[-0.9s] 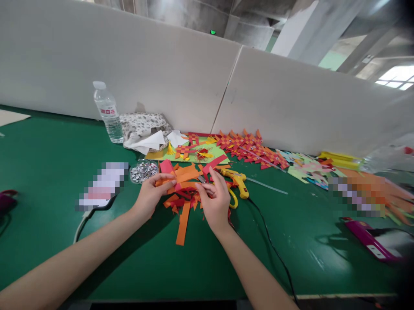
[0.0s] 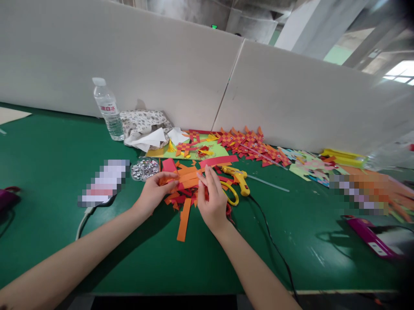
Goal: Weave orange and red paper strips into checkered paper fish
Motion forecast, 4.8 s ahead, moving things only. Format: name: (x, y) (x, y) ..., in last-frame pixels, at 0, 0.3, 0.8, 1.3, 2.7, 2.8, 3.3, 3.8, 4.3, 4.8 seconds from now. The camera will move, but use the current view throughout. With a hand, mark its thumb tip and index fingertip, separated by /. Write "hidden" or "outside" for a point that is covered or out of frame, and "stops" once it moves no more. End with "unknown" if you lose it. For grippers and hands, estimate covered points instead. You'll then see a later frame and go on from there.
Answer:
left hand: (180, 181)/(177, 177) (181, 181)/(178, 178) (184, 186)/(181, 180) (186, 194)/(184, 181) (182, 184)/(179, 176) (181, 183)/(178, 175) (180, 181)/(176, 172) (183, 184)/(179, 175) (189, 190)/(189, 180) (175, 177)/(170, 158)
right hand: (203, 185)/(207, 167) (197, 187)/(210, 165) (193, 191)/(209, 166) (188, 202)/(199, 174) (202, 180)/(201, 181) (196, 183)/(195, 185) (192, 184)/(189, 189) (193, 180)/(193, 188) (197, 179)/(198, 184) (200, 177)/(201, 181)

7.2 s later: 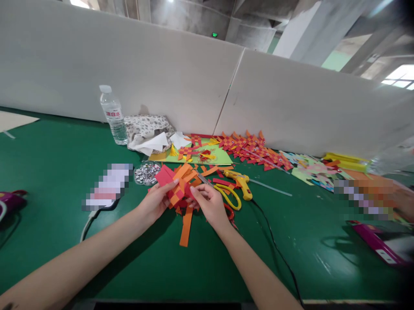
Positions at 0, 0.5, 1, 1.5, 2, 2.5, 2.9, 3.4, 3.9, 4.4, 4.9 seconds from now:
red and orange woven paper fish: (179, 186) (171, 180) (194, 197) (196, 201) (196, 197) (189, 202) (189, 209) (190, 214) stops
left hand: (178, 182)/(178, 180) (172, 175)/(169, 173) (188, 213)/(200, 205) (189, 224)/(208, 200) (189, 189)/(188, 180) (190, 204)/(188, 186) (190, 210)/(191, 191) (190, 217)/(192, 199) (189, 219)/(192, 201) (191, 212)/(190, 200) (192, 204)/(188, 197)
right hand: (192, 188)/(193, 195) (191, 196)/(191, 196) (186, 219)/(185, 184) (200, 184)/(195, 187) (198, 184)/(194, 180) (196, 188)/(196, 184) (196, 188)/(197, 185) (195, 192)/(199, 188) stops

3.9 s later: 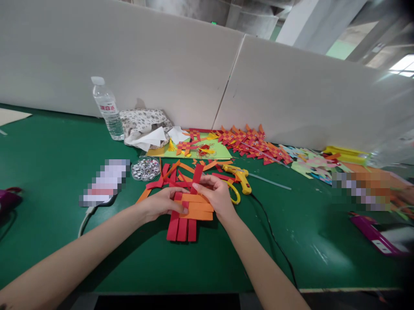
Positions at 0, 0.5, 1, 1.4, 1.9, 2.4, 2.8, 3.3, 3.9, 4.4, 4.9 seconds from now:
red and orange woven paper fish: (188, 210) (188, 209) (187, 208) (186, 197) (184, 195) (184, 193) (184, 193) (185, 193) (185, 200) stops
left hand: (188, 213)/(191, 196) (190, 206)/(188, 195) (191, 199)/(186, 191) (188, 189)/(185, 185) (186, 187)/(184, 184) (183, 184)/(180, 182) (182, 186)/(181, 182) (181, 186)/(179, 182) (182, 189)/(184, 182) (186, 193)/(183, 182) (187, 196)/(187, 185)
right hand: (194, 185)/(198, 182) (193, 184)/(198, 184) (192, 185)/(197, 183) (200, 178)/(202, 177) (199, 182)/(200, 177) (199, 182)/(202, 177) (196, 184)/(200, 177) (197, 184)/(193, 174) (192, 190)/(183, 176) (193, 191)/(188, 176) (211, 178)/(195, 171)

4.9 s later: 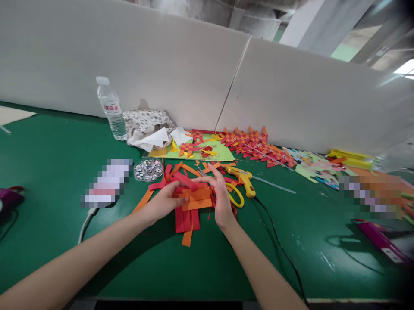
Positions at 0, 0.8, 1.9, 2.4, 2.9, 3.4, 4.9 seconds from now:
red and orange woven paper fish: (190, 201) (190, 203) (191, 201) (189, 195) (190, 203) (193, 209) (197, 201)
left hand: (191, 199)/(190, 188) (192, 198)/(191, 187) (193, 193)/(193, 186) (191, 186)/(187, 183) (191, 188)/(190, 191) (192, 195)/(190, 199) (196, 192)/(196, 193)
right hand: (216, 181)/(199, 173) (196, 189)/(206, 171) (196, 188)/(201, 182) (198, 183)/(198, 180) (195, 187)/(194, 187) (194, 190)/(193, 188) (206, 186)/(208, 176)

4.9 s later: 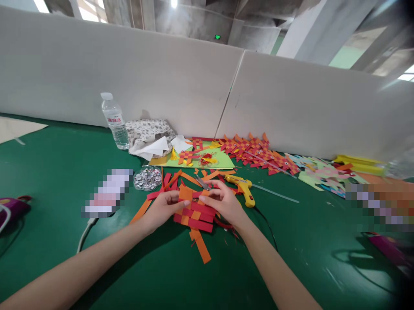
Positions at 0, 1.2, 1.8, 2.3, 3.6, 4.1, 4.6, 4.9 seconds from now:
red and orange woven paper fish: (193, 211) (192, 209) (195, 211) (195, 209) (200, 215) (200, 215) (198, 216) (199, 223)
left hand: (191, 202)/(192, 203) (193, 203)/(188, 204) (193, 202)/(190, 206) (192, 203)/(185, 203) (194, 210)/(190, 208) (193, 208)/(191, 204) (194, 213)/(188, 202) (195, 217)/(189, 208)
right hand: (201, 196)/(205, 185) (198, 204)/(203, 188) (203, 196)/(209, 186) (199, 203)/(206, 187) (199, 206)/(204, 185) (199, 205)/(203, 187) (197, 206)/(202, 191) (198, 209)/(201, 190)

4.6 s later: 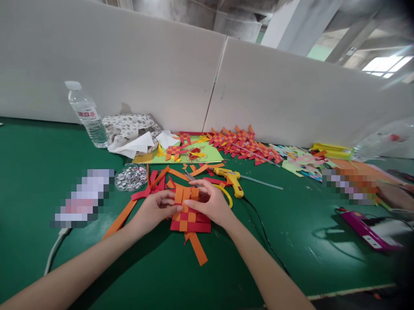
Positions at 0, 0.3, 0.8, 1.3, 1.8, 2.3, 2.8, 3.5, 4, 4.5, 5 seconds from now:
red and orange woven paper fish: (188, 213) (189, 220) (187, 210) (187, 210) (179, 202) (180, 215) (189, 224) (182, 198) (176, 204) (178, 206) (175, 203)
left hand: (183, 210)/(176, 200) (185, 214)/(178, 205) (181, 207)/(174, 198) (183, 209)/(175, 199) (183, 202)/(181, 190) (180, 205)/(178, 200) (184, 216)/(182, 216) (179, 200)/(172, 199) (178, 201)/(178, 199) (183, 210)/(184, 211) (179, 200)/(179, 196)
right hand: (186, 202)/(190, 186) (187, 205)/(189, 186) (192, 196)/(198, 178) (190, 200)/(194, 182) (187, 203)/(192, 181) (189, 204)/(189, 184) (189, 200)/(192, 183) (190, 197)/(196, 179) (184, 204)/(189, 185) (185, 205)/(186, 193) (183, 203)/(193, 179)

